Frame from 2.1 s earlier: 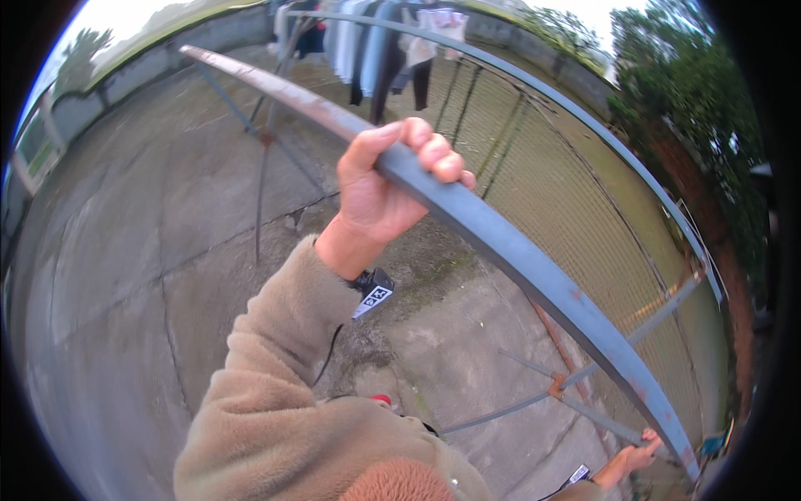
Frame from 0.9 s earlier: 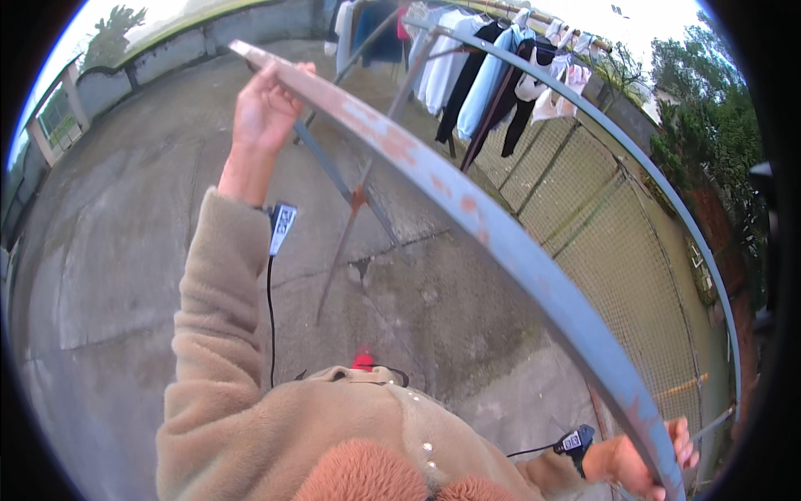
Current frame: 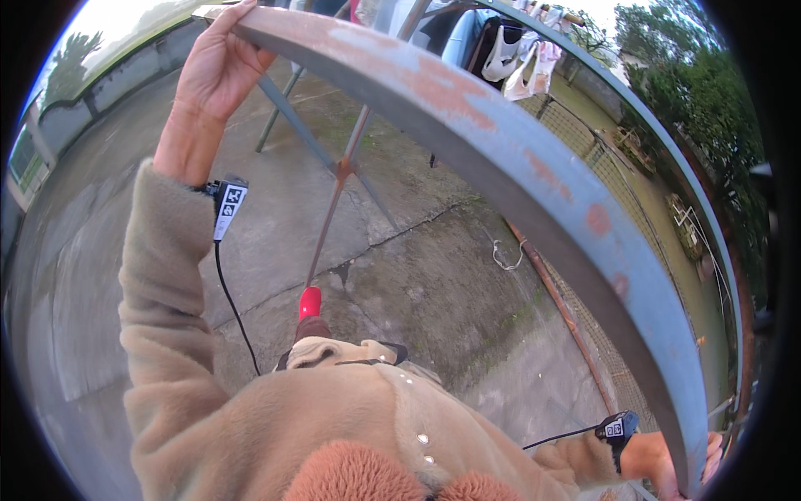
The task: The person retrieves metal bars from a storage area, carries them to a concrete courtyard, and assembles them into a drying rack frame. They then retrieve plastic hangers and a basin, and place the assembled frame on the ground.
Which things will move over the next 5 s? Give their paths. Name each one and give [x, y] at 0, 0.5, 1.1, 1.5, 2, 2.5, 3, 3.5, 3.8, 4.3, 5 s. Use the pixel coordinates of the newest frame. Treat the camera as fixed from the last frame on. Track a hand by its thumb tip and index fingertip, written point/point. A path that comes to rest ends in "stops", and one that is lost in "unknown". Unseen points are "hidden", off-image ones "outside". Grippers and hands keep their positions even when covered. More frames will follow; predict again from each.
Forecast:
blue-grey metal drying rack: [601, 257] [642, 276] [620, 296] [615, 267] [623, 248] [657, 305] [657, 305] [650, 439] [620, 463] [602, 489] [663, 465]
left hand: [243, 8]/[266, 7] [383, 8]/[394, 11] [421, 22]/[430, 26] [430, 41]/[446, 47] [470, 38]/[487, 41] [485, 87]/[513, 101] [649, 439]/[650, 419] [669, 497]/[710, 451] unknown

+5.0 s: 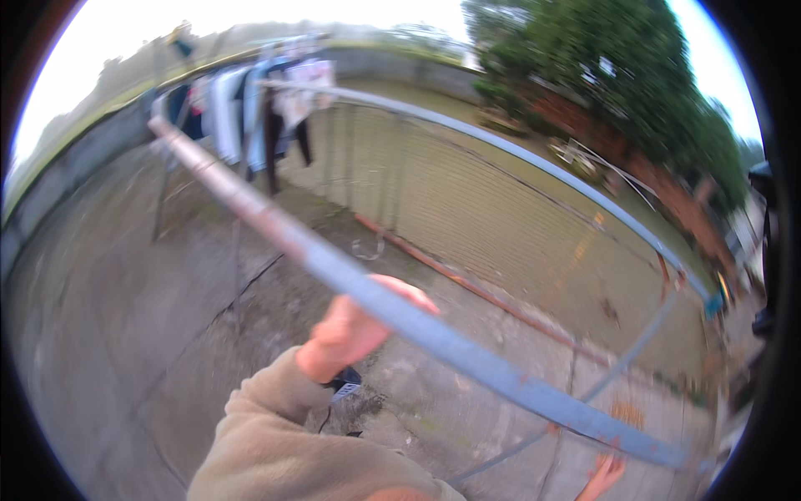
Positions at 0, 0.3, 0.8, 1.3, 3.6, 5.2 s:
blue-grey metal drying rack: [388, 307] [453, 287] [453, 287] [453, 287] hidden hidden
left hand: [344, 338]/[406, 301] [485, 500]/[490, 488] outside outside [688, 447]/[688, 447] [721, 418]/[720, 419]
right hand: [602, 465]/[606, 465] outside outside outside unknown

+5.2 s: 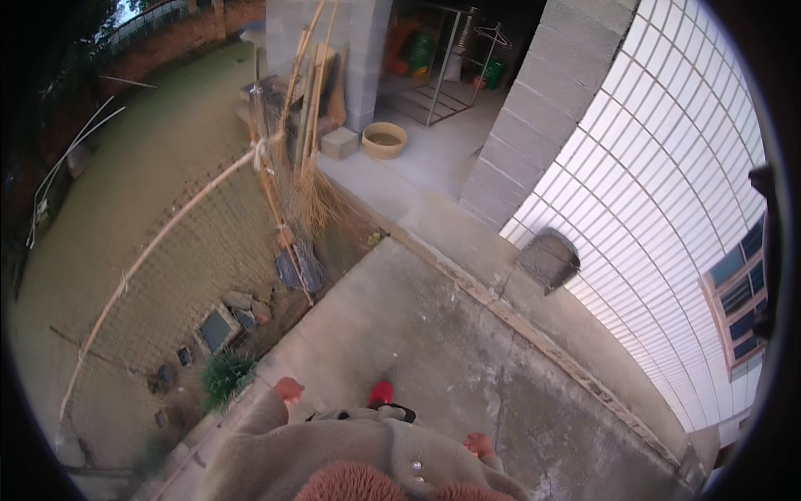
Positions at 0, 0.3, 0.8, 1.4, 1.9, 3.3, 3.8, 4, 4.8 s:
green wire hanger: hidden hidden hidden hidden hidden [478, 26] [478, 26] [478, 26] [502, 28]
left hand: [300, 388]/[297, 394] [310, 350]/[309, 356] [354, 228]/[352, 234] [390, 139]/[386, 145] [400, 117]/[397, 121] [448, 78]/[449, 81] [461, 64]/[461, 66] [479, 45]/[476, 49] [497, 32]/[494, 33]
right hand: [467, 439]/[463, 445] [464, 290]/[461, 295] [460, 223]/[458, 226] [464, 149]/[464, 151] [469, 118]/[469, 120] [496, 41]/[503, 38] [501, 31]/[500, 31] [490, 30]/[488, 28] [505, 29]/[504, 30]

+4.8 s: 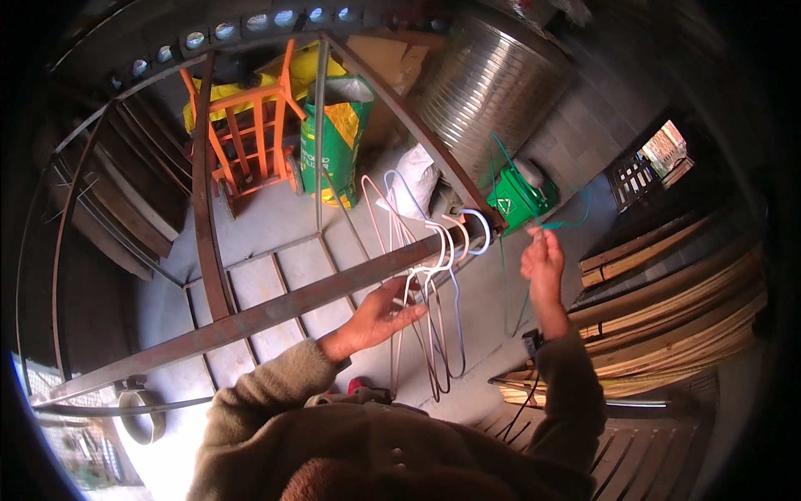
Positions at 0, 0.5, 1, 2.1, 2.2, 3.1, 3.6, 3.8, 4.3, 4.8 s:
bunch of pink, white and blue plastic hangers: [419, 278] [443, 295] [447, 346] [252, 447] [220, 468] hidden hidden hidden hidden hidden
green wire hanger: [519, 232] [515, 306] [472, 320] [237, 453] [202, 472] hidden hidden hidden hidden hidden
thin dark wire hanger: [78, 194] hidden hidden hidden hidden hidden hidden hidden [88, 175] [67, 200]
left hand: [420, 308]/[421, 285] [465, 283]/[466, 296] [465, 371]/[479, 357] [266, 473]/[266, 452] [232, 489]/[236, 472] unknown
right hand: [538, 232]/[528, 235] [517, 313]/[505, 318] [469, 375]/[468, 360] [265, 475]/[261, 464] [232, 498]/[218, 481] [59, 398]/[60, 390] [54, 270]/[59, 258] [54, 222]/[60, 212] [66, 165]/[73, 164] [48, 203]/[51, 190]

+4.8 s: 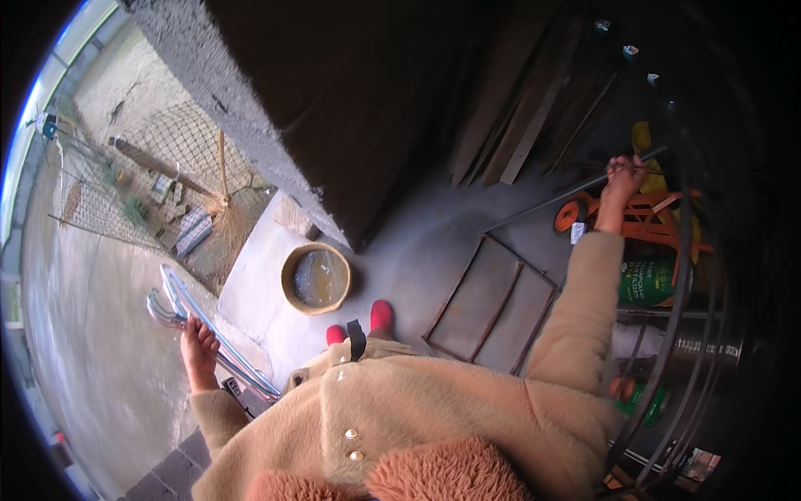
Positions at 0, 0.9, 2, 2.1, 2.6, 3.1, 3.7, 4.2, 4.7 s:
bunch of pink, white and blue plastic hangers: [206, 336] [159, 342] [106, 390] [106, 396] [102, 430] [114, 439] [123, 472] outside outside
green wire hanger: hidden [157, 336] [103, 387] [100, 390] [96, 423] [107, 433] [114, 468] outside hidden
thin dark wire hanger: [613, 170] [184, 308] [96, 380] [95, 389] [89, 418] hidden hidden hidden hidden
left hand: [189, 315]/[195, 327] [153, 328]/[161, 328] [107, 375]/[108, 376] [107, 380]/[107, 382] [104, 415]/[107, 419] [115, 431]/[116, 432] [121, 460]/[123, 461] outside [139, 493]/[141, 497]
right hand: [622, 158]/[632, 154] [193, 323]/[190, 319] [90, 375]/[93, 370] [93, 379]/[93, 373] [87, 406]/[87, 405] [98, 423]/[90, 425] [111, 455]/[110, 456] [124, 497]/[124, 498] outside

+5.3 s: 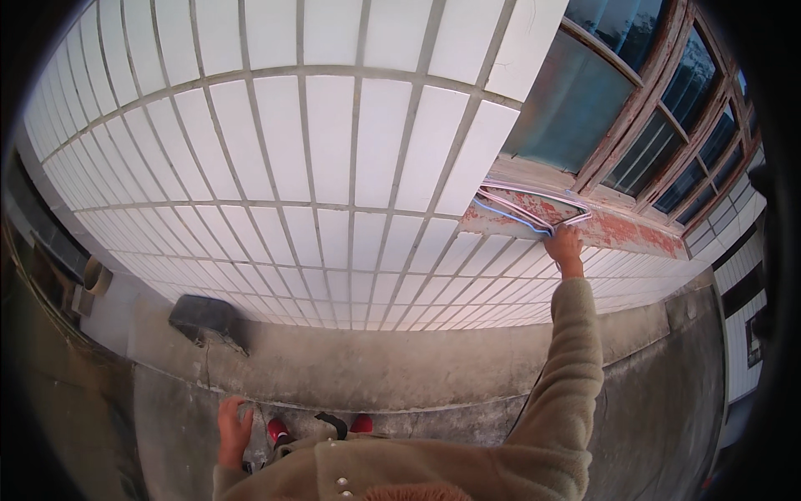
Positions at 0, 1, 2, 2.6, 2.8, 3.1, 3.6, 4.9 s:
yellowish round basin: [96, 277] [96, 277] [96, 277] [96, 277] [96, 277] [96, 277] [98, 273] [89, 226]
left hand: [251, 414]/[243, 402] [143, 448]/[142, 444] [75, 373]/[78, 377] [66, 324]/[69, 330] [68, 319]/[73, 331] [68, 309]/[71, 325] [67, 300]/[68, 318] [74, 236]/[74, 256]
right hand: [549, 239]/[560, 231] [234, 389]/[230, 375] [109, 313]/[111, 306] [85, 264]/[89, 263] [90, 271]/[95, 271] [103, 285]/[111, 286] [107, 285]/[112, 284] [96, 227]/[100, 226]

